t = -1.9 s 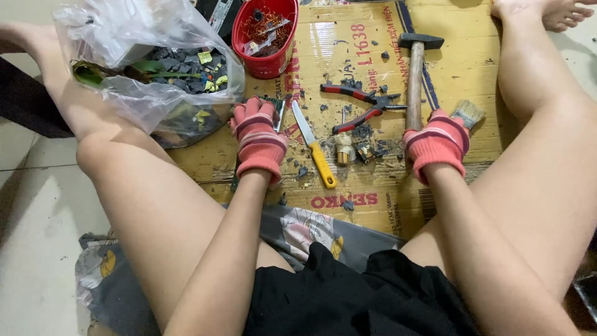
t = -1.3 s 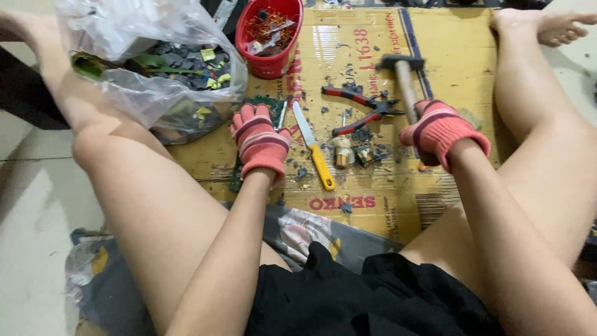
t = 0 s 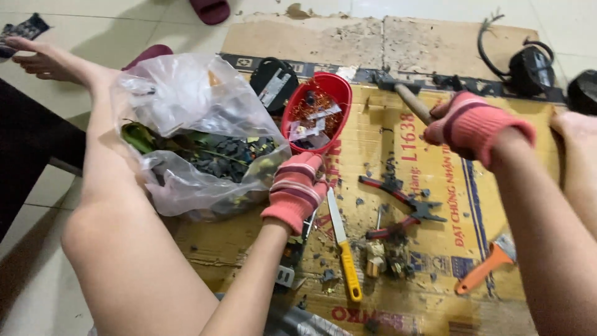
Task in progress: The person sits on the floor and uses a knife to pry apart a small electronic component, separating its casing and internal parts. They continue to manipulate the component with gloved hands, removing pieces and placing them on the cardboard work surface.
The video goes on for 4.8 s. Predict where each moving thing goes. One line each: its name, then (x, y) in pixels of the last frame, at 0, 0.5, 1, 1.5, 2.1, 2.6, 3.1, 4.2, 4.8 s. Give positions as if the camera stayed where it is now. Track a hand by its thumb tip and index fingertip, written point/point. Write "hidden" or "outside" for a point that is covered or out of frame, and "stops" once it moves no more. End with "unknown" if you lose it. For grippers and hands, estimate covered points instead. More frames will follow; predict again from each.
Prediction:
hammer with wooden handle: (415, 105) (392, 51) (392, 90) (390, 90) (400, 114) (394, 209) (412, 187) (397, 169) (406, 165)
left hand: (320, 182)/(319, 168) (312, 183)/(312, 169) (324, 183)/(324, 167) (327, 187)/(322, 181) (312, 208)/(311, 201) (327, 210)/(327, 203) (324, 230)/(325, 224) (326, 220)/(333, 204) (325, 222)/(332, 206)
right hand: (426, 141)/(423, 132) (395, 81)/(403, 72) (415, 112)/(407, 105) (387, 122)/(394, 103) (395, 152)/(401, 130) (377, 235)/(386, 206) (404, 197)/(414, 193) (389, 170)/(391, 161) (395, 181)/(412, 161)

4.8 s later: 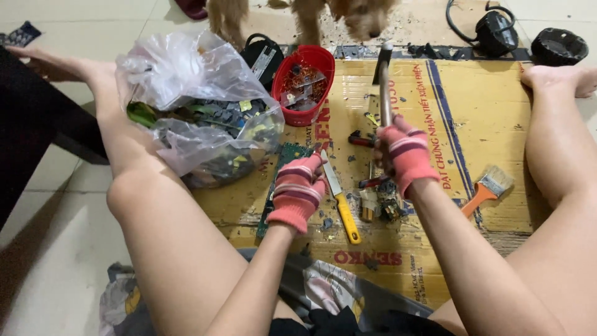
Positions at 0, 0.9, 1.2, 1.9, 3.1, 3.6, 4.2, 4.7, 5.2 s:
hammer with wooden handle: (385, 93) (452, 139) (466, 145) stops
small black transformer with copper windings: (390, 207) (390, 207) (390, 207) (370, 185) (356, 187) (354, 190) (356, 213) (348, 189) (350, 195)
left hand: (321, 175)/(326, 162) (322, 173)/(323, 167) (340, 174)/(339, 174) (379, 178)/(362, 169) (372, 204)/(357, 179) (370, 204)/(355, 194) (357, 218)/(357, 212) (344, 187)/(347, 190) (351, 191)/(351, 191)
right hand: (380, 131)/(395, 116) (441, 186)/(446, 155) (398, 205)/(400, 176) (374, 201)/(375, 168) (369, 198)/(360, 182) (371, 189)/(371, 193) (421, 170)/(421, 168) (378, 189)/(383, 181) (363, 196)/(368, 198)

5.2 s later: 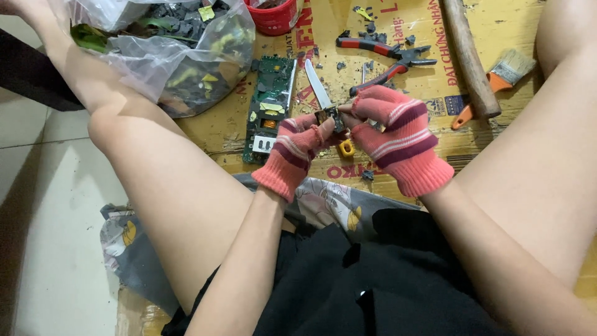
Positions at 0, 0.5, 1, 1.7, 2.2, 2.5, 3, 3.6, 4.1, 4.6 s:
small black transformer with copper windings: (330, 120) (333, 123) (330, 131) (306, 123) (351, 123) (360, 110) (368, 118) (333, 118) (339, 118) (348, 124)
left hand: (334, 118)/(336, 119) (340, 127)/(339, 124) (330, 135)/(327, 140) (298, 122)/(304, 129) (261, 117)/(254, 125) (235, 157)/(228, 176) (339, 107)/(321, 117) (306, 97)/(341, 98) (329, 85)/(354, 98) (335, 88)/(356, 111)
right hand: (342, 117)/(348, 119) (347, 115)/(351, 119) (347, 111)/(348, 112) (317, 108)/(301, 97) (350, 102)/(359, 100) (369, 92)/(375, 92) (373, 96)/(379, 100) (327, 105)/(338, 113) (351, 90)/(354, 103) (370, 74)/(367, 79)

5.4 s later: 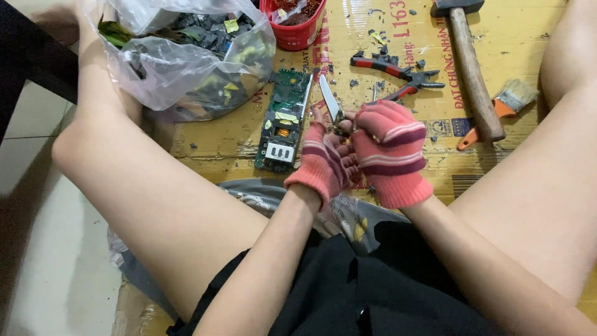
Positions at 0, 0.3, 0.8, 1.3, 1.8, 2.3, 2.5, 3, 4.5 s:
small black transformer with copper windings: (341, 133) (329, 143) (351, 144) (308, 130) (299, 123) (325, 136) (312, 136) (279, 137) hidden
left hand: (313, 110)/(350, 127) (316, 114)/(319, 135) (345, 114)/(347, 127) (316, 107)/(318, 119) (264, 89)/(309, 106) (305, 105)/(319, 124) (302, 116)/(309, 127) (257, 124)/(274, 127) (386, 121)/(378, 114)
right hand: (350, 117)/(350, 122) (333, 137)/(330, 135) (360, 99)/(362, 103) (306, 84)/(310, 83) (314, 78)/(320, 85) (333, 90)/(338, 94) (428, 56)/(431, 66) (286, 47)/(284, 53) (417, 108)/(416, 96)

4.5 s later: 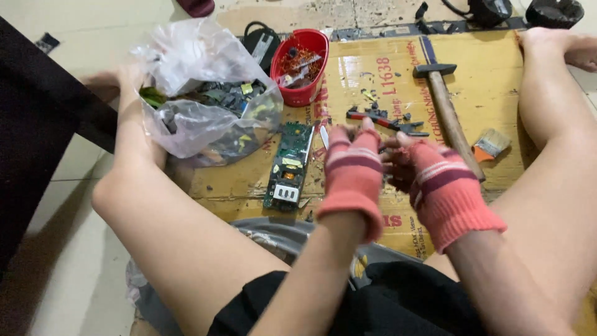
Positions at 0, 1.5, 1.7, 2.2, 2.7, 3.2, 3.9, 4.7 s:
small black transformer with copper windings: hidden (346, 190) (359, 179) (362, 177) (364, 174) (367, 175) (363, 179) (364, 182)
left hand: (365, 157)/(359, 151) (328, 164)/(349, 165) (342, 163)/(353, 171) (346, 167)/(362, 179) (372, 179)/(369, 184) (380, 183)/(367, 182) (366, 181)/(353, 176) (367, 192)/(353, 181)
right hand: (378, 147)/(381, 137) (345, 212)/(347, 187) (354, 192)/(356, 180) (365, 189)/(372, 175) (379, 177)/(377, 175) (383, 180)/(375, 170) (373, 181)/(369, 191) (378, 182)/(372, 194)

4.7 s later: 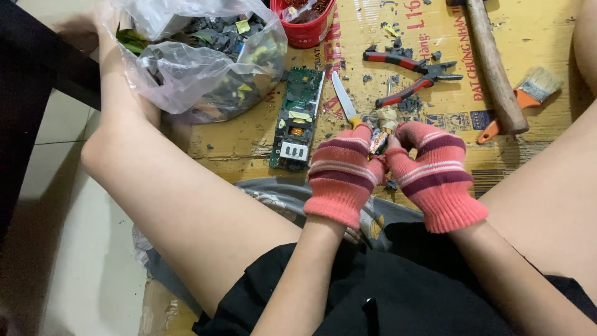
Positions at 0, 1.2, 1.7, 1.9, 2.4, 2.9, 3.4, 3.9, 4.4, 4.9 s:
small black transformer with copper windings: (379, 141) (406, 117) (400, 119) (399, 120) (401, 123) (391, 125) stops
left hand: (382, 152)/(366, 139) (358, 147)/(348, 94) (371, 127)/(357, 122) (365, 132)/(354, 120) (398, 162)/(385, 93) (387, 144)/(395, 104) (387, 147)/(392, 106) (381, 146)/(392, 105) (389, 142)/(392, 106) (401, 144)/(388, 111)
right hand: (396, 140)/(388, 154) (427, 117)/(414, 116) (422, 118)/(409, 113) (419, 119)/(404, 116) (420, 123)/(401, 109) (399, 127)/(409, 106) (403, 126)/(405, 117) (404, 128)/(408, 118) (403, 127)/(403, 118) (454, 102)/(460, 109)

